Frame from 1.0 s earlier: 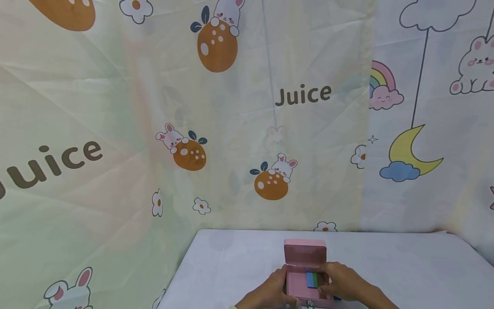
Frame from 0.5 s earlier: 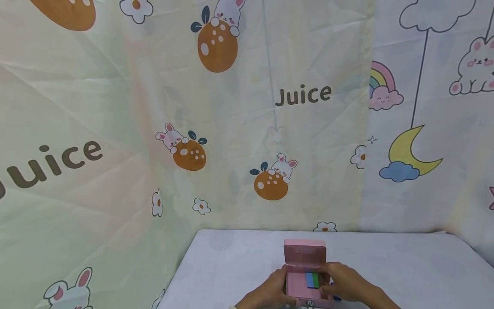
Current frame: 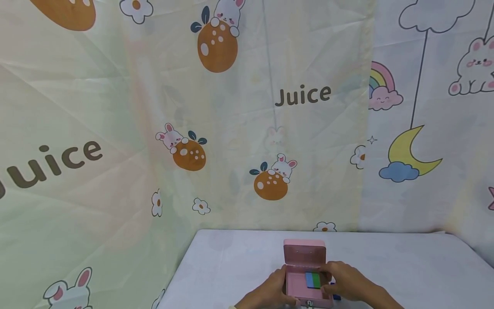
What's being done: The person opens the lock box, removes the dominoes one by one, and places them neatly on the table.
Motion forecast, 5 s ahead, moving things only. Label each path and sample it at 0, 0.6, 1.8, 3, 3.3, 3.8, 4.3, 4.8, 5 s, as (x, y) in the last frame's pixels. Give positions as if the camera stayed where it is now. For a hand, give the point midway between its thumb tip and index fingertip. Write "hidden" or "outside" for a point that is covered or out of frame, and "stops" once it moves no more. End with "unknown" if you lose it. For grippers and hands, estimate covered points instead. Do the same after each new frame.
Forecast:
brown domino: (323, 279) (327, 278) (338, 284) (345, 290) stops
right hand: (320, 285) (324, 285) (337, 293) (345, 296) (345, 297) (346, 296) (345, 296) (339, 287) (332, 283)

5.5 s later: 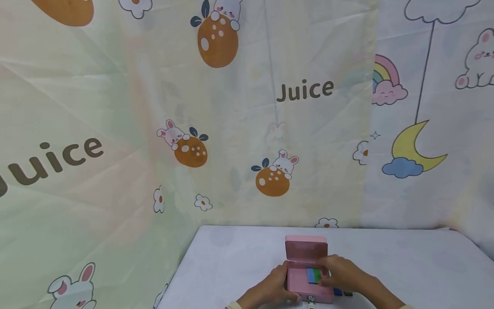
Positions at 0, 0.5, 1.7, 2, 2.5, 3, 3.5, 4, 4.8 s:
green domino: (317, 276) (317, 274) (305, 278) (303, 278) stops
light blue domino: (311, 276) (311, 276) (299, 279) (297, 280) (294, 280) stops
right hand: (319, 280) (316, 281) (304, 284) (300, 285) (296, 283) (296, 284) (298, 285) stops

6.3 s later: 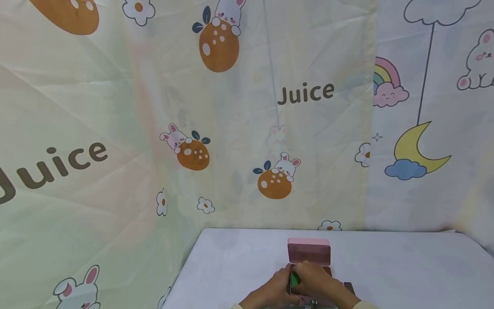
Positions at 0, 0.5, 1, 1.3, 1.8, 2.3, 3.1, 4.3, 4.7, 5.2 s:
green domino: (294, 280) (294, 280) (298, 279) (300, 280) (303, 281) (306, 281) (312, 281) (315, 280) stops
right hand: (296, 289) (294, 288) (298, 288) (301, 288) (300, 287) (305, 288) (313, 290) (315, 289) (317, 288) (318, 285)

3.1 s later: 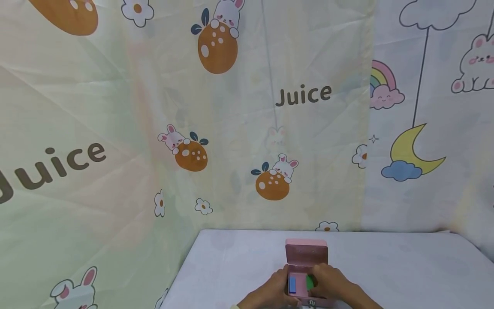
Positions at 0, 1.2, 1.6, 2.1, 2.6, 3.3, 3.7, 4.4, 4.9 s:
green domino: (310, 282) (313, 281) (313, 280) (316, 279) (319, 278) (324, 276) (328, 276) (339, 276) (346, 275)
right hand: (311, 291) (313, 290) (315, 289) (316, 286) (318, 284) (322, 284) (326, 284) (340, 284) (347, 283)

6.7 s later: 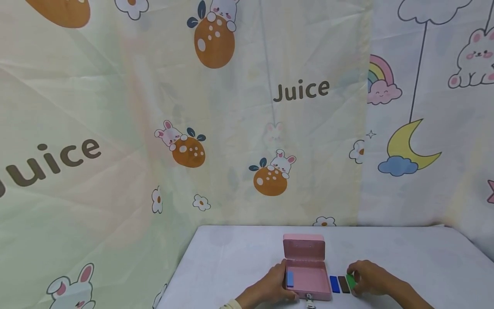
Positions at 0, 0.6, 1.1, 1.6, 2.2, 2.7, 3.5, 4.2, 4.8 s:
right hand: (352, 287) (351, 285) (331, 277) (308, 278) (296, 281) stops

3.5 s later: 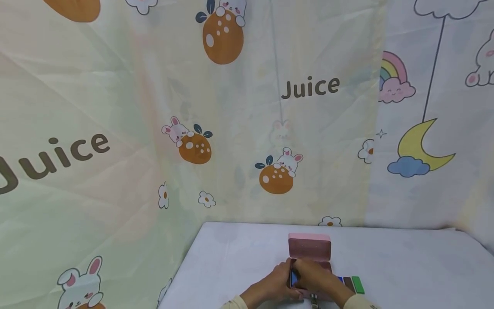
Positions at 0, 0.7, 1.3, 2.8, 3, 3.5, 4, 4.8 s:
light blue domino: (294, 278) (295, 277) (297, 276) (314, 274) (316, 275) (321, 275) (324, 273) (332, 269)
right hand: (294, 282) (294, 282) (298, 282) (315, 281) (316, 282) (320, 282) (324, 279) (333, 276)

